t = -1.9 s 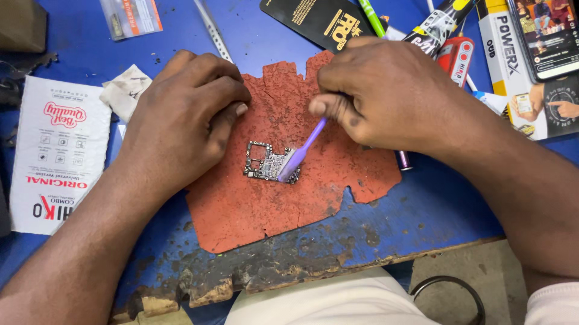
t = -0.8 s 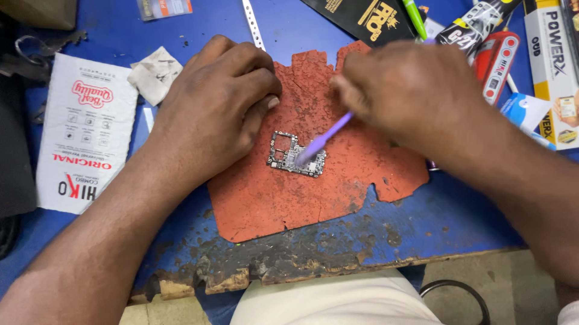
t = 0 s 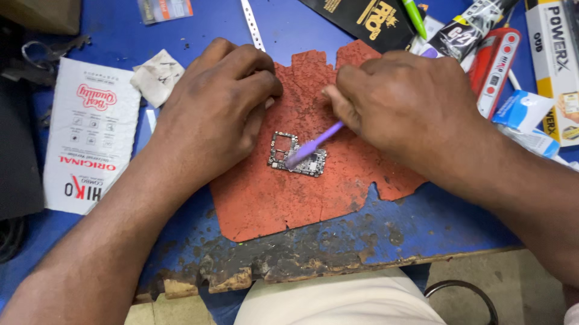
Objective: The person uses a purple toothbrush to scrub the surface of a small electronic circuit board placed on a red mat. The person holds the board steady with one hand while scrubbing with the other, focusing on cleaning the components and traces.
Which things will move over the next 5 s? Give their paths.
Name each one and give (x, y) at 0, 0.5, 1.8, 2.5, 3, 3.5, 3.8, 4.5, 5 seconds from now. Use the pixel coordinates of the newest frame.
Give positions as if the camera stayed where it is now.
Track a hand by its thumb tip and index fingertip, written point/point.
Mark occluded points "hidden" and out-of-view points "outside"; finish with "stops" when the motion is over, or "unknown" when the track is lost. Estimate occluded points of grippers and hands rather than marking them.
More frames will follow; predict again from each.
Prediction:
purple toothbrush: (335, 129) (341, 117) (333, 142) (351, 117) (339, 142) (353, 114) (358, 113) (341, 134) (343, 121)
left hand: (261, 104)/(276, 92) (263, 105)/(277, 93) (265, 110)/(279, 99) (274, 120)/(280, 110) (275, 118)/(279, 109) (252, 150)/(293, 132) (267, 166)/(285, 135) (273, 181)/(285, 145) (288, 189)/(282, 150)
right hand: (331, 95)/(360, 93) (338, 81)/(371, 82) (328, 111)/(352, 103) (345, 81)/(371, 80) (330, 107)/(361, 101) (350, 78)/(382, 78) (356, 80)/(381, 75) (332, 99)/(362, 91) (338, 83)/(362, 81)

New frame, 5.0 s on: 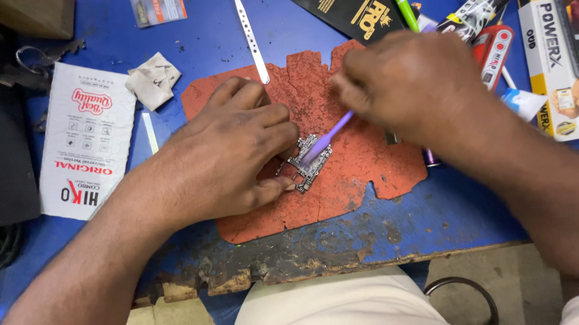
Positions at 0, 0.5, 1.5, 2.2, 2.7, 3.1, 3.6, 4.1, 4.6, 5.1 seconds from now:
purple toothbrush: (343, 122) (344, 122) (344, 116) (333, 138) (344, 118) (335, 127) (342, 121) (333, 139) (346, 119) (343, 132)
left hand: (290, 191)/(283, 153) (275, 179)/(284, 153) (275, 181)/(285, 153) (278, 182)/(285, 157) (277, 183)/(285, 155) (274, 179)/(278, 159) (278, 183)/(283, 156) (273, 180)/(281, 161) (274, 183)/(283, 154) (277, 182)/(284, 157)
right hand: (338, 84)/(361, 82) (338, 86)/(363, 86) (338, 79)/(367, 81) (329, 107)/(353, 100) (340, 78)/(361, 80) (331, 91)/(355, 90) (334, 83)/(362, 82) (328, 106)/(350, 99) (343, 85)/(367, 82) (335, 98)/(357, 91)

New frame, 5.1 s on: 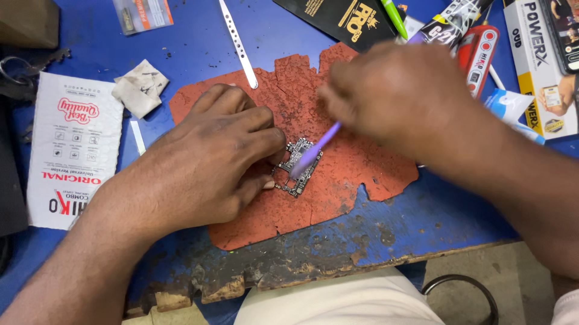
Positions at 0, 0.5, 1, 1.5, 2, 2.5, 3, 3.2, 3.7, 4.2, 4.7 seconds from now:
purple toothbrush: (332, 132) (335, 130) (339, 120) (330, 142) (344, 117) (334, 145) (335, 114) (337, 115) (322, 137) (338, 111) (321, 142)
right hand: (323, 98)/(345, 91) (324, 92)/(349, 88) (334, 82)/(361, 80) (322, 106)/(349, 92) (337, 76)/(362, 73) (326, 105)/(356, 98) (331, 73)/(360, 70) (328, 75)/(355, 70) (317, 101)/(345, 93) (332, 67)/(364, 67) (313, 107)/(337, 94)

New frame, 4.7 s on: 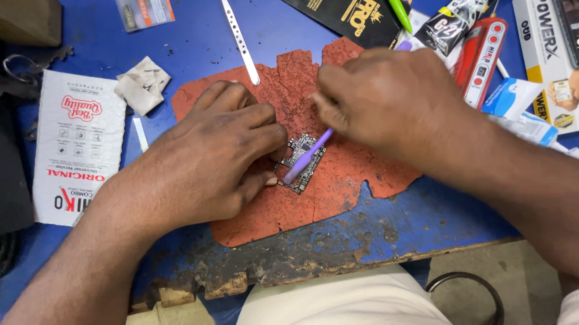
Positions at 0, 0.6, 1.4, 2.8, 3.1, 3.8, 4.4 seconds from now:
purple toothbrush: (324, 138) (325, 137) (345, 113) (348, 111) (338, 133) (345, 111) (329, 130)
right hand: (316, 103)/(340, 90) (321, 93)/(347, 82) (336, 77)/(364, 71) (340, 73)/(370, 68) (331, 93)/(354, 81) (334, 74)/(359, 69) (319, 90)/(342, 79)

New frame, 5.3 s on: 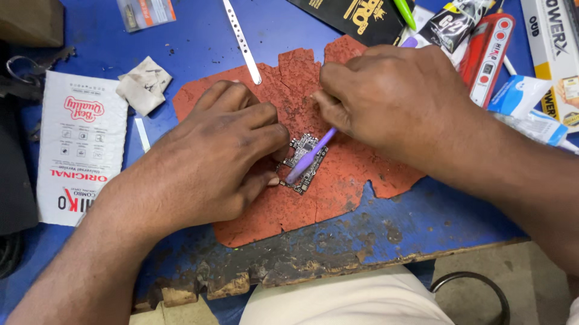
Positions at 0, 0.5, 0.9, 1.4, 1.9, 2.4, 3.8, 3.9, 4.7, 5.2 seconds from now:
purple toothbrush: (327, 137) (342, 107) (333, 120) (341, 113) (333, 129) (347, 109) (355, 106) (339, 134) (331, 148) (348, 122)
right hand: (315, 100)/(342, 90) (335, 68)/(364, 60) (327, 78)/(351, 73) (334, 75)/(360, 67) (325, 87)/(347, 74) (340, 72)/(365, 64) (343, 66)/(372, 59) (330, 95)/(354, 83) (319, 115)/(342, 102) (337, 87)/(354, 69)

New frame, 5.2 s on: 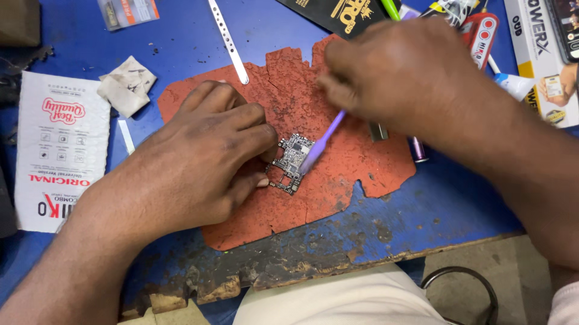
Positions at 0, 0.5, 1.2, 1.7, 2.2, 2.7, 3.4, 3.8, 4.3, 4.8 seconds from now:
purple toothbrush: (337, 121) (332, 125) (336, 121) (327, 130) (322, 126) (329, 108) (331, 109) (319, 133) (331, 110) (321, 132)
right hand: (326, 86)/(343, 68) (323, 90)/(341, 70) (326, 84)/(350, 73) (316, 91)/(341, 82) (316, 86)/(341, 78) (321, 72)/(347, 66) (324, 69)/(352, 65) (310, 93)/(337, 86) (319, 73)/(349, 69) (313, 96)/(338, 87)

